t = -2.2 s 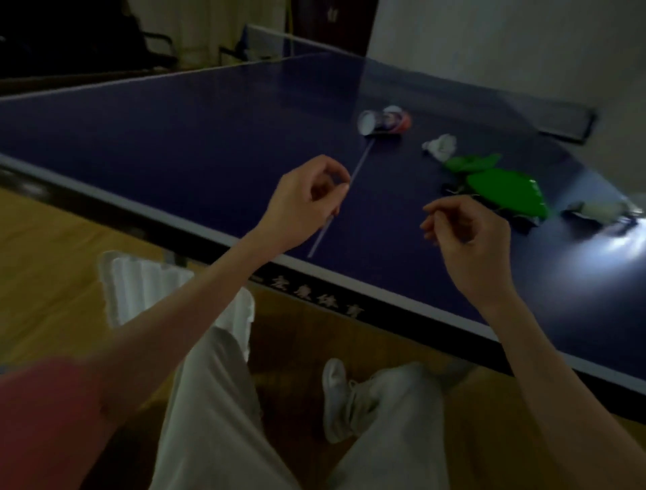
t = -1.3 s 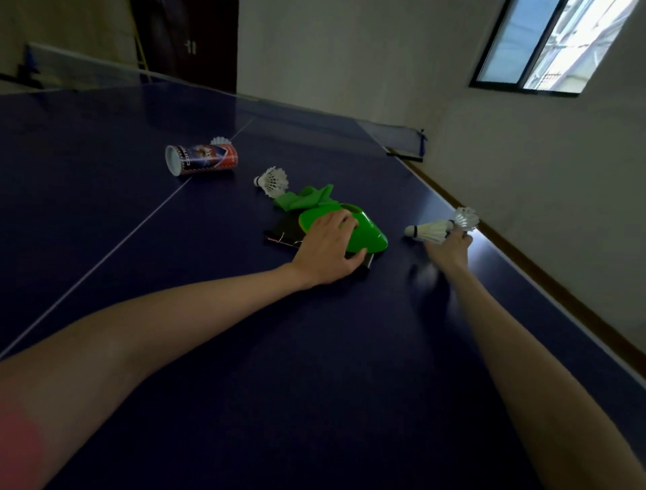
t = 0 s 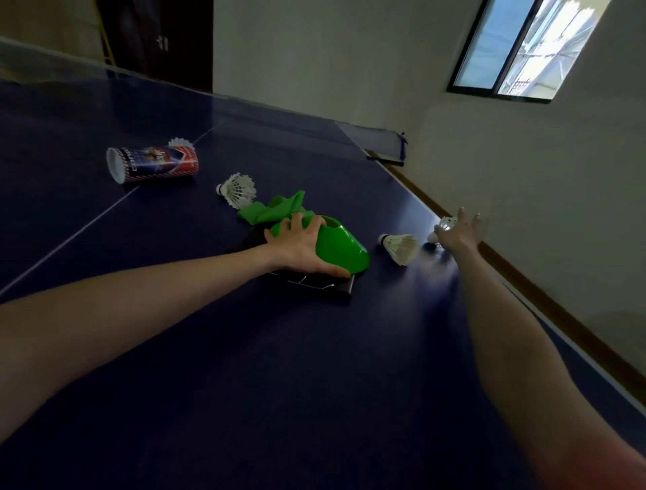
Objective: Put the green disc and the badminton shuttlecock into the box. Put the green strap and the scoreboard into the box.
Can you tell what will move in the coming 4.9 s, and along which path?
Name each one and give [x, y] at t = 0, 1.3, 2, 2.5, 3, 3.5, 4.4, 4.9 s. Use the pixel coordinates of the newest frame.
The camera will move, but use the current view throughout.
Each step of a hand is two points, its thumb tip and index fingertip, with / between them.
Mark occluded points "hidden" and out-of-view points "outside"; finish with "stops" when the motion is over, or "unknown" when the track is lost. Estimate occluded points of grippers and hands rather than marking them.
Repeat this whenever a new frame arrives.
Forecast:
green disc cone: [328, 243] [335, 246] [51, 176] hidden hidden hidden hidden hidden
cream feather shuttlecock: [400, 248] [394, 249] [188, 211] hidden hidden hidden hidden hidden
white feather shuttlecock: [442, 230] [426, 234] [242, 181] hidden hidden hidden hidden hidden
left hand: [347, 276]/[324, 223] [362, 269]/[329, 228] [75, 214]/[36, 173] unknown
right hand: [436, 228]/[463, 210] [409, 245]/[405, 246] [233, 210]/[226, 191] unknown

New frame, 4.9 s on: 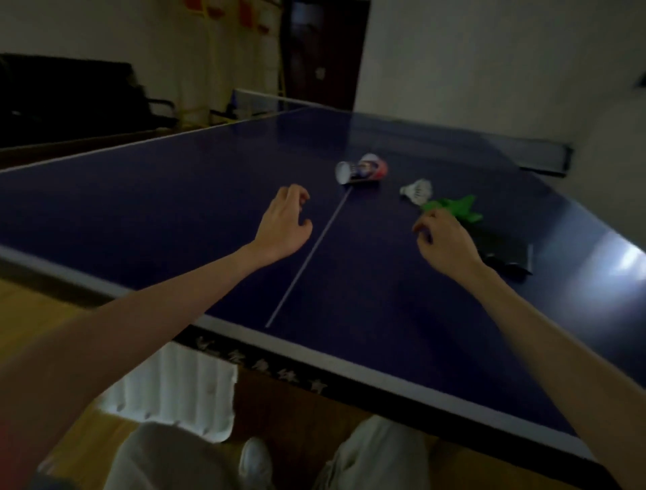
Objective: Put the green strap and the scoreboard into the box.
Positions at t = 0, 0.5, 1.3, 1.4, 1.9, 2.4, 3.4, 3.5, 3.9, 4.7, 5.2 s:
white feather shuttlecock: [417, 191] [417, 191] [417, 191] [417, 191] [417, 191] [415, 199] [360, 195] [337, 196] [122, 213] outside outside
green strap: [453, 208] [453, 208] [467, 208] [467, 215] [437, 185] [414, 192] [336, 201] [310, 203] [99, 240] outside outside
flip scoreboard: [495, 251] [469, 238] [476, 240] [475, 240] [476, 240] [473, 239] [454, 213] [436, 212] [257, 209] outside outside
left hand: [307, 220]/[305, 198] [382, 225]/[388, 210] [473, 218]/[466, 197] [472, 221]/[461, 213] [432, 161]/[429, 158] [412, 196]/[401, 192] [343, 195]/[339, 200] [320, 196]/[315, 202] [121, 217]/[117, 218] outside outside
right hand: [420, 234]/[414, 232] [456, 251]/[484, 231] [462, 248]/[476, 240] [461, 247]/[476, 238] [461, 247]/[476, 238] [459, 247]/[475, 237] [467, 218]/[464, 208] [452, 192]/[452, 189] [290, 170]/[299, 191] outside outside

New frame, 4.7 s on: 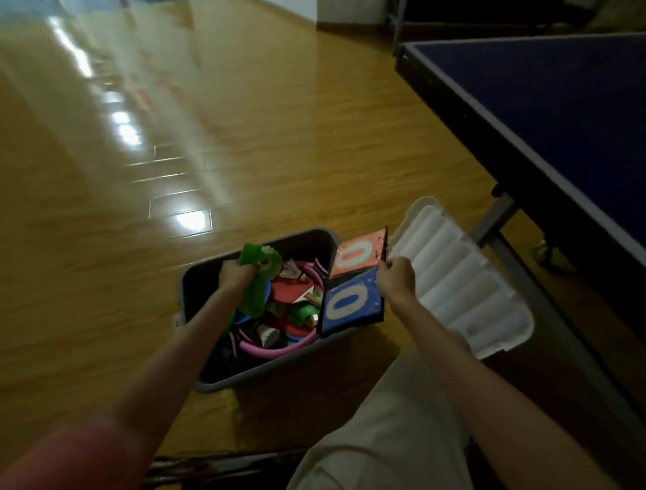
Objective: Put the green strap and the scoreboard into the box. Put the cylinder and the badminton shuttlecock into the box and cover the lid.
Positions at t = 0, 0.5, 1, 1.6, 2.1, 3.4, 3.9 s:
white feather shuttlecock: [268, 261] [250, 295] [245, 292] stops
green strap: [255, 280] [245, 319] [249, 330] stops
flip scoreboard: [353, 280] [314, 285] [289, 309] stops
left hand: [260, 266]/[256, 270] [245, 285]/[223, 284] [260, 254]/[266, 256] [487, 136]/[490, 122] outside outside outside
right hand: [381, 262]/[376, 272] [331, 267]/[326, 274] [358, 240]/[350, 241] outside outside outside outside

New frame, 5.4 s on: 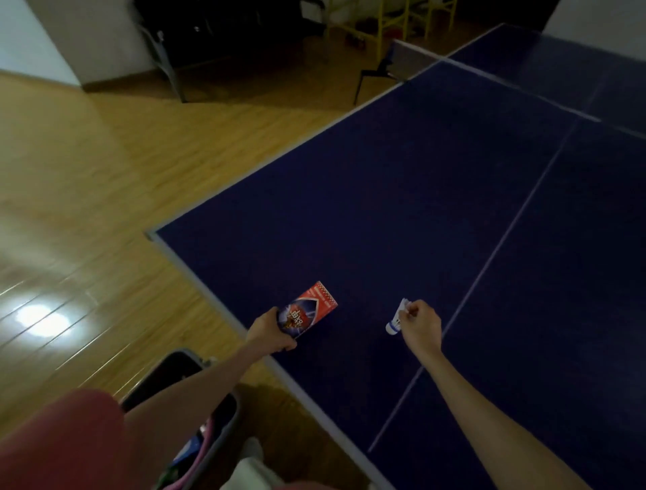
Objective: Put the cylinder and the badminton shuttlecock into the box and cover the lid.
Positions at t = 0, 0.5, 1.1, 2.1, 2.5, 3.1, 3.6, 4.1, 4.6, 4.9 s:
printed shuttlecock cylinder: [303, 311] [138, 390] outside outside outside outside outside outside outside hidden
white plastic shuttlecock: [399, 316] [217, 329] [174, 395] [160, 451] [135, 452] [135, 452] [135, 452] [135, 452] hidden hidden
white box lid: [287, 330] [287, 330] [287, 330] [287, 330] [287, 330] [282, 325] [277, 331] [216, 336] [151, 381] [144, 412]
left hand: [294, 348]/[287, 323] [125, 434]/[117, 411] outside outside [155, 464]/[158, 468] [218, 374]/[221, 376] [219, 373]/[222, 375] [138, 368]/[160, 371] [73, 433]/[74, 432] outside/[77, 484]
right hand: [404, 307]/[403, 318] [205, 325]/[209, 330] [153, 400]/[154, 402] [140, 445]/[144, 447] [194, 386]/[196, 389] [275, 325]/[279, 307] [266, 324]/[268, 315] [208, 343]/[201, 333] [133, 393]/[129, 395] [152, 436]/[132, 441]

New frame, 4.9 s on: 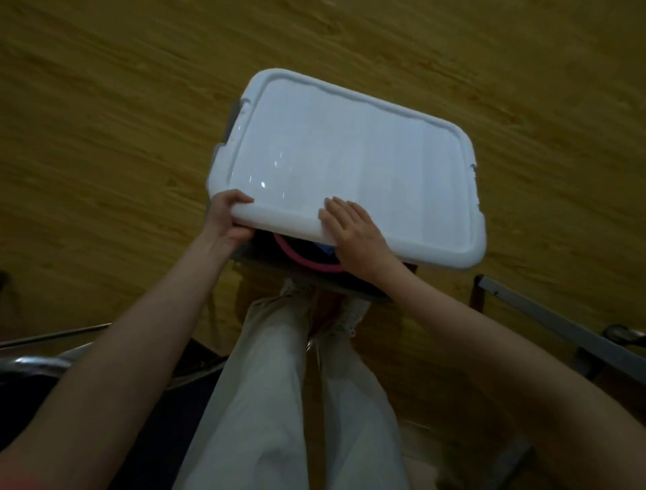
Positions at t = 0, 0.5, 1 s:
white box lid: [348, 167] [310, 190] [326, 188]
left hand: [253, 204]/[261, 180] [212, 239]/[221, 224] [234, 244]/[233, 239]
right hand: [341, 242]/[327, 214] [401, 246]/[434, 229] [406, 268]/[424, 258]

